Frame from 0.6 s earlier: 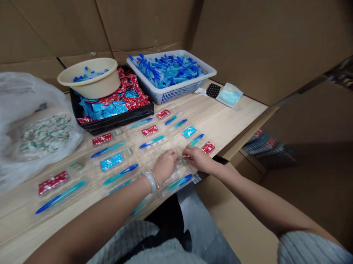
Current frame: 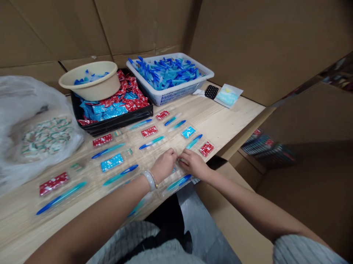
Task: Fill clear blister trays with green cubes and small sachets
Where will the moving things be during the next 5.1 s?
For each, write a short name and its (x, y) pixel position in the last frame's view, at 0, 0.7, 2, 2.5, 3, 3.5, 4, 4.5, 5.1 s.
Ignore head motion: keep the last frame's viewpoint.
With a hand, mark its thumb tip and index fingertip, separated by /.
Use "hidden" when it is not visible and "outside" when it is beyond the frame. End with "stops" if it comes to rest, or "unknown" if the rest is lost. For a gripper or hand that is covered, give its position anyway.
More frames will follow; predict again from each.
small green wrapped cube: (179, 160) (169, 165) hidden hidden hidden hidden hidden hidden hidden
left hand: (176, 160)/(177, 164) (128, 147)/(132, 149) (51, 129)/(56, 132) (46, 130)/(54, 131) (55, 133)/(60, 133) (39, 135)/(49, 134) (42, 137)/(49, 131) (38, 138)/(45, 135) (30, 144)/(37, 142)
right hand: (181, 161)/(180, 162) (150, 143)/(150, 147) unknown

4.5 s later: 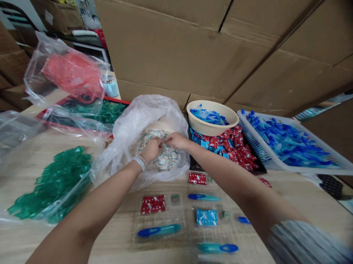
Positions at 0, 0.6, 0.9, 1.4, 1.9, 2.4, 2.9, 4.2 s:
left hand: (161, 146)/(163, 145) (155, 149)/(157, 148) (155, 149)/(158, 148) (155, 149)/(157, 148) (153, 148)/(155, 147) (152, 149)/(155, 148) (153, 149)/(156, 150) (156, 152)/(158, 153)
right hand: (168, 143)/(166, 143) (172, 147)/(169, 145) (171, 145)/(166, 145) (170, 145)/(163, 146) (169, 145)/(165, 144) (163, 145)/(160, 144) (164, 147)/(159, 144) (164, 151)/(163, 151)

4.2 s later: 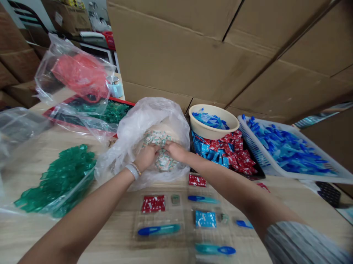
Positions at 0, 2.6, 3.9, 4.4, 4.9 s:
small green wrapped cube: hidden (243, 185) (320, 236) (297, 229) (291, 238)
left hand: (158, 153)/(160, 153) (232, 170)/(237, 175) (286, 188)/(284, 188) (290, 188)/(287, 187) (290, 189)/(289, 189)
right hand: (166, 152)/(165, 152) (277, 202)/(265, 200) (346, 253)/(336, 245) (326, 247)/(317, 239) (325, 261)/(315, 257)

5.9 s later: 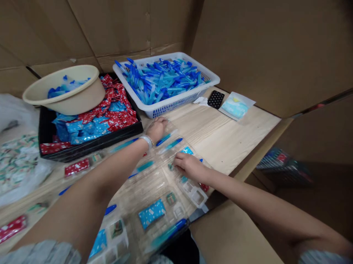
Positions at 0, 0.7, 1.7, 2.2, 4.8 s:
right hand: (177, 166)/(177, 170) (175, 128)/(171, 126) (165, 122)/(162, 123) (152, 133)/(154, 135) (16, 144)/(22, 143)

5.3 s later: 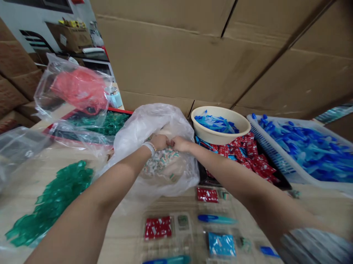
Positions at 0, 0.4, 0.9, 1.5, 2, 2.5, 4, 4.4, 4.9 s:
left hand: (167, 147)/(169, 146) (166, 147)/(169, 146) (172, 151)/(173, 149) (175, 156)/(175, 158) (169, 153)/(171, 154) (175, 162)/(175, 163) (165, 184)/(169, 183) (167, 188)/(171, 190) (164, 185)/(167, 186)
right hand: (173, 150)/(171, 148) (176, 153)/(174, 150) (178, 154)/(175, 149) (180, 154)/(178, 152) (180, 157)/(177, 155) (179, 159)/(175, 157) (176, 183)/(170, 181) (176, 184)/(171, 183) (177, 184)/(170, 184)

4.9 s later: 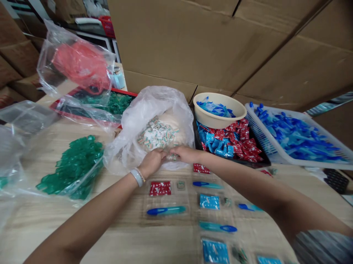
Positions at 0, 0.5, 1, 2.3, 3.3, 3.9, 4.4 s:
left hand: (166, 157)/(168, 159) (165, 157)/(167, 157) (163, 156)/(167, 156) (148, 144)/(149, 142) (150, 150)/(153, 148) (159, 154)/(161, 154) (160, 155)/(161, 156)
right hand: (177, 157)/(171, 158) (179, 150)/(174, 152) (179, 145)/(175, 144) (176, 151)/(175, 153) (168, 155)/(165, 155) (164, 155)/(161, 155) (165, 155)/(162, 156)

